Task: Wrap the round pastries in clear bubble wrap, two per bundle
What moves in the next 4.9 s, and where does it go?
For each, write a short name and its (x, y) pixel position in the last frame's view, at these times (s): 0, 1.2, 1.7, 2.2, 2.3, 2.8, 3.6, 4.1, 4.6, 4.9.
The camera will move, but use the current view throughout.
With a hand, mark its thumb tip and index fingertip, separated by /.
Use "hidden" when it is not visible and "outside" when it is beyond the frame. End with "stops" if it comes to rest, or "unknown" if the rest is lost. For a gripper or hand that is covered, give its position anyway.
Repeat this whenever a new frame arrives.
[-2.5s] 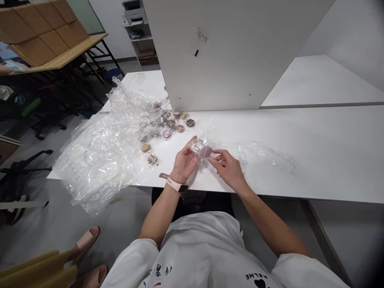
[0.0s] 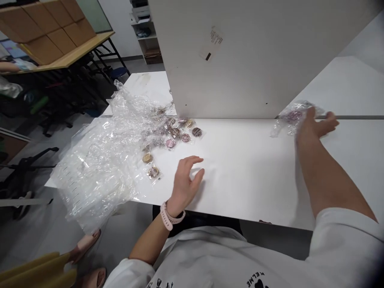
clear bubble wrap sheet: hidden (203, 97) (224, 188) (231, 183) (231, 184) (234, 192) (234, 192) (234, 192) (223, 195) (241, 195)
striped tan round pastry: (154, 172) (154, 172) (154, 172) (183, 174) (182, 175) (173, 169) (152, 157) (216, 205) (214, 211) (215, 215)
yellow round pastry: (148, 158) (148, 158) (148, 158) (148, 158) (148, 158) (148, 158) (158, 161) (217, 187) stops
left hand: (200, 170)/(201, 161) (190, 183)/(189, 169) (219, 187)/(218, 175) (181, 170)/(185, 175) (179, 171)/(182, 171) (178, 171)/(182, 165) (158, 150)/(158, 155) (223, 186)/(216, 192) (218, 188)/(213, 193) (218, 188)/(213, 192)
right hand: (318, 107)/(324, 109) (209, 126)/(202, 131) (270, 188)/(275, 168) (268, 193)/(267, 182) (270, 193)/(274, 181) (217, 202)/(212, 188) (206, 197)/(203, 183) (219, 235)/(213, 215) (247, 225)/(236, 220) (324, 232)/(312, 226)

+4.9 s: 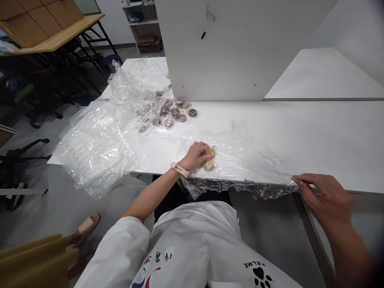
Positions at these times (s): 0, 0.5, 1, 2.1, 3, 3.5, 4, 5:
clear bubble wrap sheet: (231, 162) (233, 160) (227, 156) (222, 150) (231, 139) (220, 138) (216, 139) (219, 148)
left hand: (211, 157)/(207, 159) (200, 163)/(201, 153) (164, 159)/(156, 169) (194, 146)/(195, 148) (211, 148)/(210, 145) (203, 146)/(209, 133) unknown
right hand: (292, 180)/(284, 177) (206, 172)/(200, 159) (206, 173)/(200, 160) (233, 176)/(231, 152) (222, 156)/(218, 143) (214, 135)/(211, 134) (217, 150)/(212, 139) (218, 159)/(219, 137)

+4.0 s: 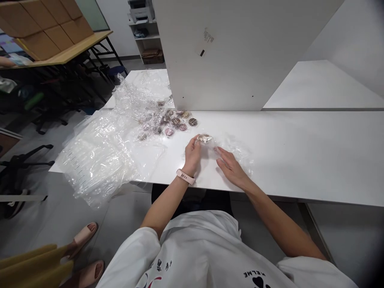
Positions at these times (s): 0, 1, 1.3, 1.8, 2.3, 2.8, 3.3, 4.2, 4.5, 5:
clear bubble wrap sheet: (216, 149) (218, 160) (271, 125) (296, 107) (304, 109) (304, 109) hidden hidden hidden hidden
clear bubble wrap sheet: hidden hidden hidden (140, 113) (127, 92) (138, 79) (212, 145) (224, 160) (227, 156) (220, 152)
right hand: (217, 160)/(212, 148) (217, 170)/(219, 146) (264, 124)/(272, 114) (285, 112)/(308, 106) (264, 134)/(274, 121) (206, 127)/(196, 121) (211, 129)/(214, 133) (286, 154)/(298, 169) (279, 151)/(277, 148) (242, 118)/(241, 117)

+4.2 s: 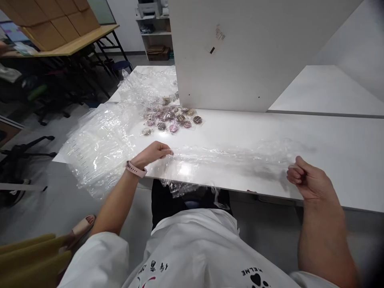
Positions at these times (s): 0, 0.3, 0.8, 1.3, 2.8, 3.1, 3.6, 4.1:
clear bubble wrap sheet: (228, 158) (232, 154) (223, 151) (221, 148) (221, 148) (226, 152) (225, 146) (223, 154)
brown round pastry: hidden hidden (181, 118) (181, 118) (225, 160) (225, 160) (223, 156) (221, 158)
pink round pastry: hidden (174, 127) (174, 127) (174, 127) (174, 127) (174, 127) (196, 144) (216, 160)
left hand: (178, 152)/(174, 159) (187, 146)/(191, 137) (204, 196)/(214, 176) (182, 123)/(183, 115) (224, 183)/(229, 159) (218, 190)/(226, 169) (214, 162)/(219, 159) (211, 149)/(208, 158)
right hand: (291, 155)/(302, 170) (285, 151)/(283, 148) (248, 118)/(246, 118) (213, 155)/(209, 150) (244, 191)/(241, 173) (254, 185)/(247, 183) (247, 147)/(244, 151) (239, 141)/(234, 136)

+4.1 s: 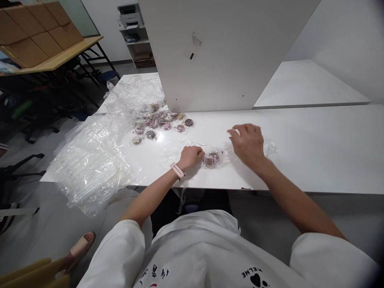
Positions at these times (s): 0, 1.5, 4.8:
clear bubble wrap sheet: (215, 154) (223, 161) (277, 111)
brown round pastry: (212, 159) (209, 152) (278, 108)
left hand: (203, 151)/(200, 160) (199, 149)/(208, 145) (115, 105)/(111, 100)
right hand: (228, 140)/(223, 136) (208, 161)/(213, 149) (146, 147)/(146, 117)

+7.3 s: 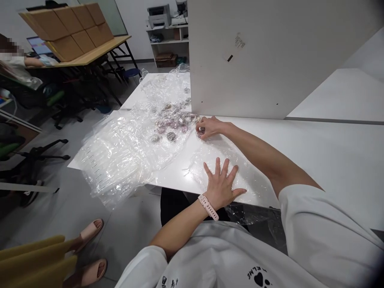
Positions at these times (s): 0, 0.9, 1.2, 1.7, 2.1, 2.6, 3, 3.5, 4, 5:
clear bubble wrap sheet: (231, 176) (231, 176) (231, 176) (246, 165) (238, 158) (245, 162) (240, 160) (235, 161) (239, 161) (255, 171)
dark chocolate striped pastry: (202, 130) (248, 153) (242, 166) (247, 169) hidden hidden hidden hidden hidden hidden
pink striped round pastry: hidden (243, 162) (238, 178) (244, 182) hidden hidden hidden (233, 160) (232, 157) (258, 170)
left hand: (248, 191)/(238, 166) (235, 173)/(230, 157) (220, 179)/(224, 165) (234, 171)/(229, 173) (253, 186)/(256, 164) (254, 163)/(251, 160) (240, 165)/(245, 158) (224, 165)/(224, 148) unknown
right hand: (202, 138)/(198, 132) (243, 174)/(237, 166) (242, 189)/(234, 170) (270, 186)/(266, 191) (258, 161)/(262, 169) (262, 182)/(260, 169) (247, 169)/(241, 160) (245, 172)/(241, 162) (240, 170)/(239, 159) (259, 171)/(251, 163)

